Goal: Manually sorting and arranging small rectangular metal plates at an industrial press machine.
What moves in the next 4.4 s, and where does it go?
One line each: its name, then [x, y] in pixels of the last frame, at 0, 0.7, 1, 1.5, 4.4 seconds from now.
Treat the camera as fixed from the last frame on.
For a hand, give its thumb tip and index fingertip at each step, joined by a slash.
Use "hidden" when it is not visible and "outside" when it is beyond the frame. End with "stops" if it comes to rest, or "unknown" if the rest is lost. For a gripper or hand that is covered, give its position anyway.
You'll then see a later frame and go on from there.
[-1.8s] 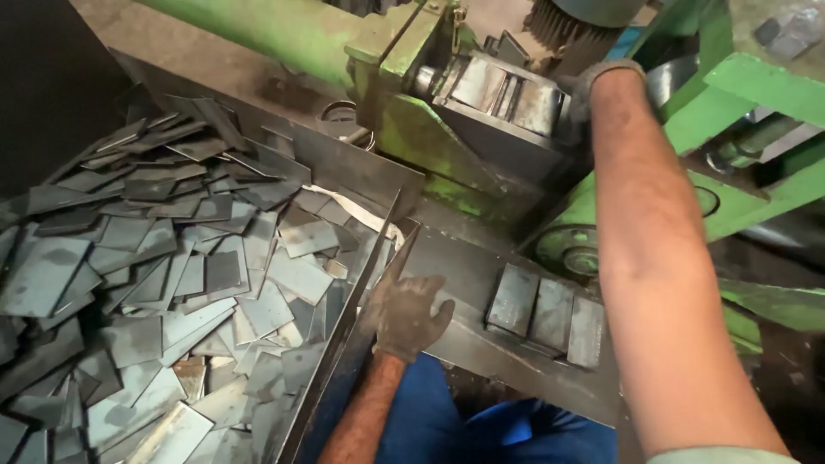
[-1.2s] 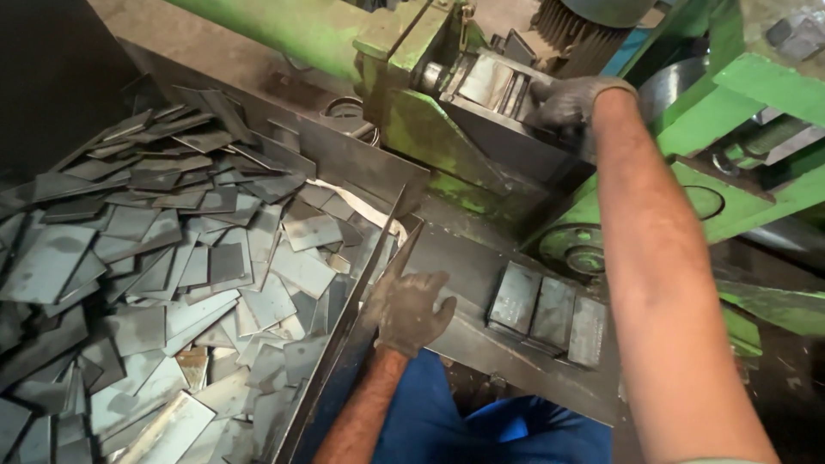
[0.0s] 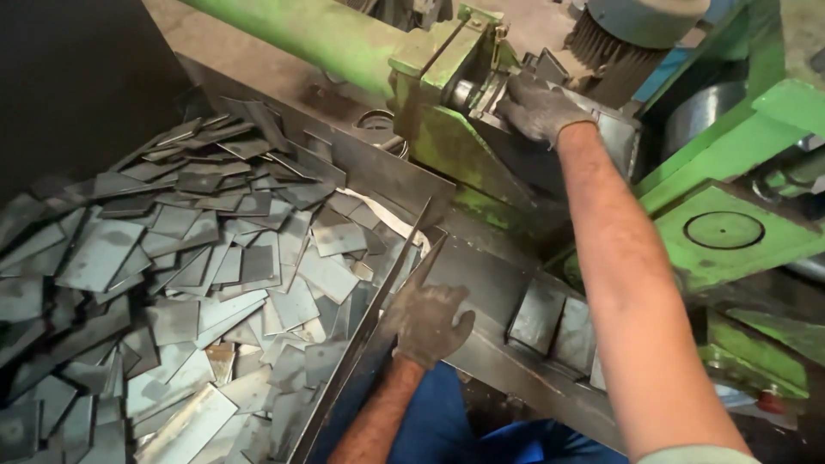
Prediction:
left hand: [469, 314]/[465, 292] [459, 309]/[459, 297] [468, 317]/[467, 303] [466, 316]/[464, 299] [200, 396]/[195, 367]
right hand: [503, 103]/[511, 79] [572, 350]/[579, 302] [729, 423]/[786, 414] [711, 403]/[751, 410] unknown

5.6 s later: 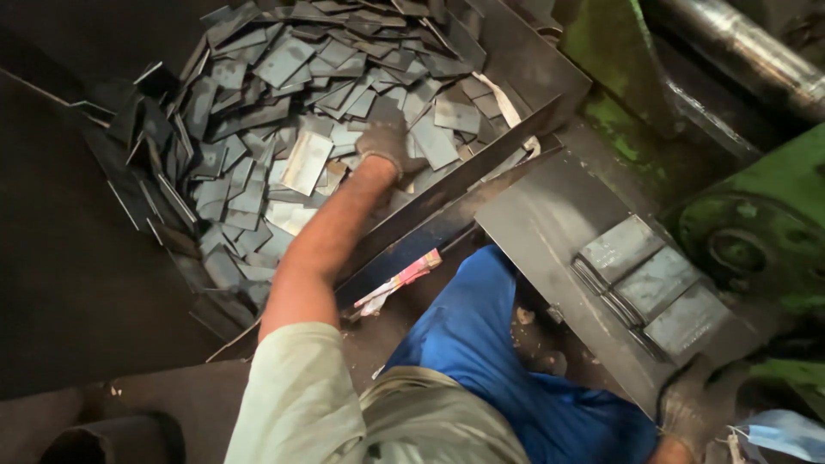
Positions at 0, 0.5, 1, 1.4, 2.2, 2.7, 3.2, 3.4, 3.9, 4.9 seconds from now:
stamped metal plate with dark lettering: hidden hidden hidden hidden outside outside outside outside outside [741, 357]
small bunch of blank metal plates: [391, 135] [359, 156] [311, 177] [319, 178] [602, 371] [644, 428] [588, 382] [573, 247] stops
left hand: [426, 167]/[395, 128] [380, 165]/[352, 116] [326, 173]/[298, 159] [331, 152]/[298, 141] [605, 377]/[628, 394] [579, 432]/[594, 432] [549, 374]/[567, 351] [593, 274]/[580, 239] [585, 262]/[593, 222] [578, 258]/[582, 222]
right hand: [702, 356]/[748, 365] [694, 356]/[734, 369] [698, 362]/[741, 374] [703, 361]/[751, 376] [613, 431]/[709, 409] [613, 459]/[746, 428] [617, 438]/[703, 385] outside outside [714, 377]/[757, 382]

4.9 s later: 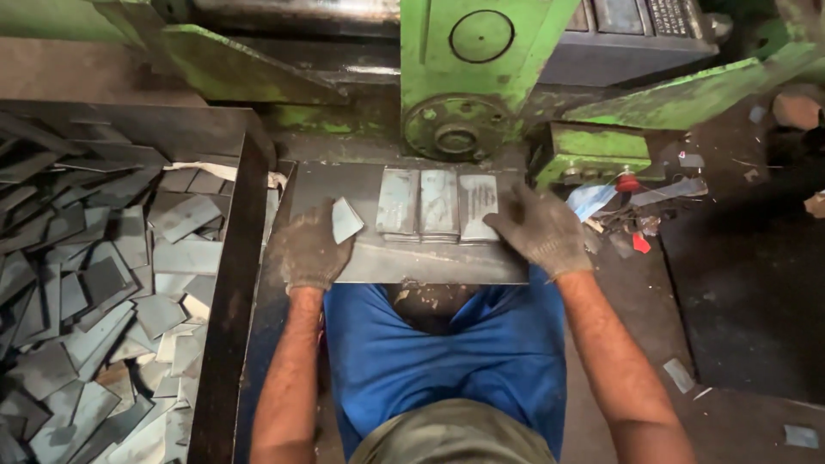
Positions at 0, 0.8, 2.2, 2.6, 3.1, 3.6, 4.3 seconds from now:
blue-grey rectangular metal plate: [619, 14] [619, 14] [427, 200] [427, 206] [392, 207] stops
rust-tinged rectangular metal plate: [579, 17] [579, 17] hidden hidden hidden hidden [595, 7]
left hand: [355, 229]/[330, 203] [357, 229]/[333, 203] [367, 223]/[362, 201] stops
right hand: [487, 222]/[507, 197] [623, 22]/[633, 18] [425, 220]/[436, 160] [432, 244]/[405, 162] [400, 240]/[375, 169] [405, 238]/[372, 170] outside

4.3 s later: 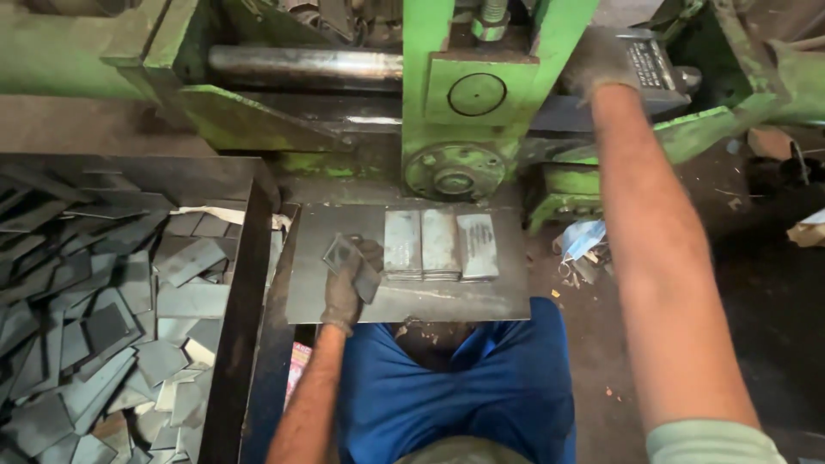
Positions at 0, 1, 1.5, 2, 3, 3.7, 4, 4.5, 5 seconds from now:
rust-tinged rectangular metal plate: [576, 64] [422, 243] [406, 247] [419, 244] [446, 237] stops
small bunch of blank metal plates: [351, 264] [351, 265] [351, 264] [339, 280] [597, 291] [657, 63] [595, 64] [599, 61] [603, 59]
left hand: [354, 249]/[359, 237] [358, 252]/[364, 237] [360, 254]/[365, 236] [344, 268]/[343, 250] [467, 341]/[471, 316] [356, 270]/[358, 259] [355, 270]/[357, 261] [359, 270]/[360, 260] [361, 266]/[361, 257]
right hand: [556, 53]/[565, 39] [439, 254]/[442, 217] [391, 288]/[377, 211] [402, 299]/[393, 213] [595, 323]/[582, 254] [672, 110]/[631, 19] [617, 42]/[626, 4] unknown

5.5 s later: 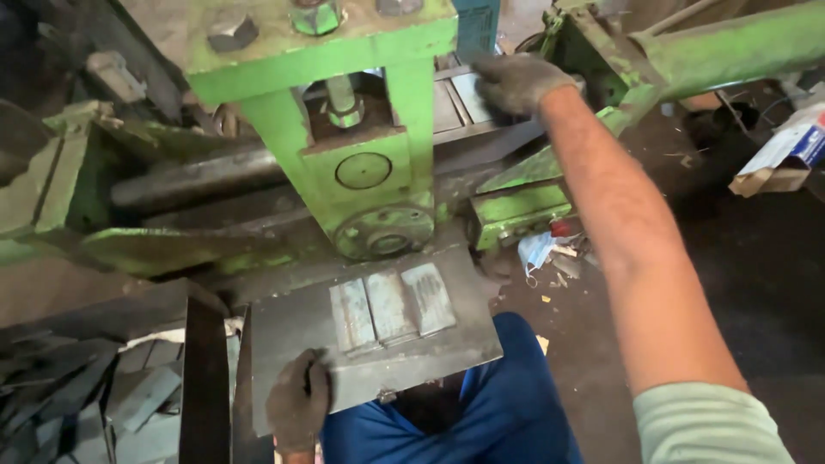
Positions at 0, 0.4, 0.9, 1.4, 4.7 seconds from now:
left hand: [318, 362]/[315, 351] [321, 362]/[317, 349] [319, 362]/[316, 350] [319, 358]/[318, 346] outside
right hand: [479, 88]/[478, 64] [534, 87]/[528, 67] [545, 79]/[551, 29] [502, 262]/[515, 248] unknown

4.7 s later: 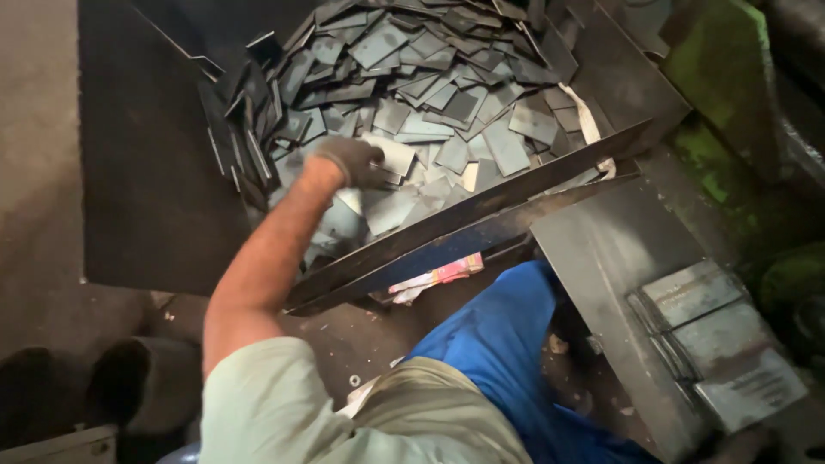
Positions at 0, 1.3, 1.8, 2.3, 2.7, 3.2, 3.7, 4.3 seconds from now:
small bunch of blank metal plates: [384, 160] [392, 169] [392, 168] [402, 168] [438, 146] [634, 300] [649, 432] [604, 413]
left hand: [389, 185]/[376, 161] [384, 193]/[385, 152] [383, 197]/[385, 159] [398, 185]/[396, 159] [434, 156]/[433, 140] [566, 239]/[669, 262] [636, 371]/[688, 419] [588, 433]/[615, 425]

